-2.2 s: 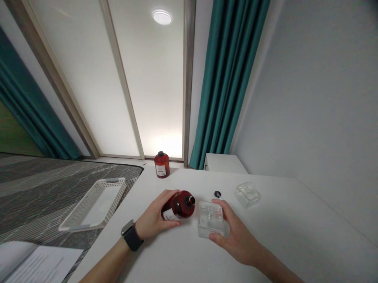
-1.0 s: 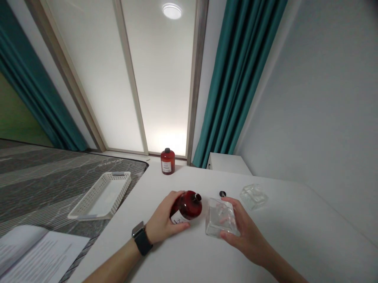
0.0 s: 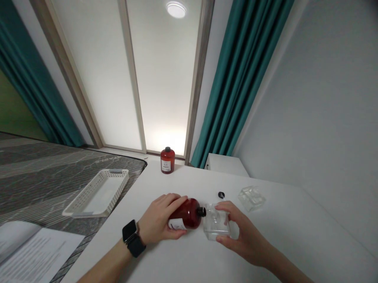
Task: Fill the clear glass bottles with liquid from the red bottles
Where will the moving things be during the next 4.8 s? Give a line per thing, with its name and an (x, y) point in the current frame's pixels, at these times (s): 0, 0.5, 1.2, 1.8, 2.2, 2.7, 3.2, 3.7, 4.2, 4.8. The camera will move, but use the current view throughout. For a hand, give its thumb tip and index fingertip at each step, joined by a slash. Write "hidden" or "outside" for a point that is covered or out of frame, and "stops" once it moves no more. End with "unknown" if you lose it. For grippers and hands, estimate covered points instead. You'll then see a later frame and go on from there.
square clear glass bottle: (220, 222) (220, 223) (222, 223) (222, 221) (223, 221) (223, 220) (225, 219) stops
left hand: (184, 229)/(189, 199) (186, 232)/(191, 200) (186, 234)/(191, 200) (187, 236)/(191, 201) (188, 236)/(191, 202) stops
right hand: (222, 236)/(216, 212) (223, 237)/(215, 211) (223, 237)/(215, 209) (223, 236)/(220, 204) (223, 237)/(217, 205) (224, 237)/(216, 202) (225, 236)/(215, 199) stops

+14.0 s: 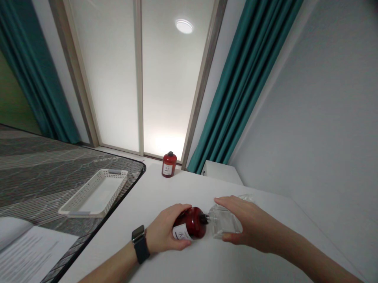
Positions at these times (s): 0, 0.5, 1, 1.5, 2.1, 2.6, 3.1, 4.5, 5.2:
left hand: (188, 244)/(193, 209) (188, 243)/(193, 209) (187, 243)/(193, 209) (188, 243)/(193, 208) (187, 242)/(193, 209) (188, 243)/(193, 208) (188, 243)/(193, 209) (195, 248)/(195, 211) (195, 250)/(195, 212)

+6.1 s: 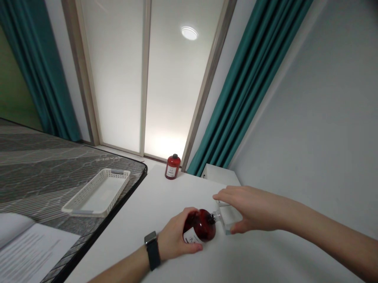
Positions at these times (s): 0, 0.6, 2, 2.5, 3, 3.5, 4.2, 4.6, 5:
red bottle with white label: (200, 227) (202, 227) (201, 228) (201, 228) (202, 230) (210, 218) (223, 211) (223, 211) (219, 212)
square clear glass bottle: (230, 215) (230, 214) (228, 213) (229, 215) (232, 220) (238, 223) (214, 226) (197, 192) (203, 190)
left hand: (202, 250)/(200, 213) (204, 250)/(201, 214) (203, 252)/(201, 215) (203, 251)/(201, 215) (204, 254)/(201, 214) (213, 234)/(211, 203) (212, 243)/(204, 206) (195, 198)/(193, 183) (201, 195)/(202, 180)
right hand: (234, 235)/(213, 201) (235, 234)/(214, 200) (233, 231)/(213, 204) (232, 231)/(211, 201) (235, 232)/(216, 200) (239, 231)/(234, 203) (222, 242)/(223, 208) (218, 218)/(225, 204) (208, 220)/(217, 199)

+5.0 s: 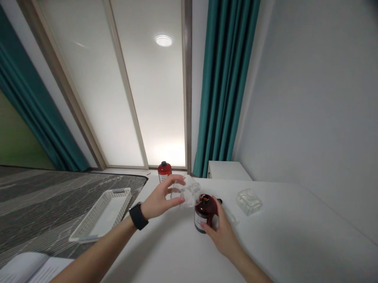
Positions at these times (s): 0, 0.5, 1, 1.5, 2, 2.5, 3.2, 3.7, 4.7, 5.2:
red bottle with white label: (204, 213) (207, 218) (206, 221) (206, 222) (207, 222) (208, 224) (211, 227) stops
square clear glass bottle: (185, 193) (185, 194) (184, 198) (186, 196) (189, 194) (191, 193) (195, 194) (197, 194) (200, 194) (200, 194)
left hand: (184, 198)/(184, 183) (183, 200)/(187, 186) (183, 205)/(191, 190) (185, 206)/(197, 191) (187, 207)/(199, 192) (188, 206)/(201, 194) (189, 204)/(206, 197) (191, 205)/(208, 198) stops
right hand: (204, 222)/(211, 198) (205, 229)/(209, 202) (204, 233)/(208, 203) (205, 234)/(208, 204) (205, 234)/(208, 204) stops

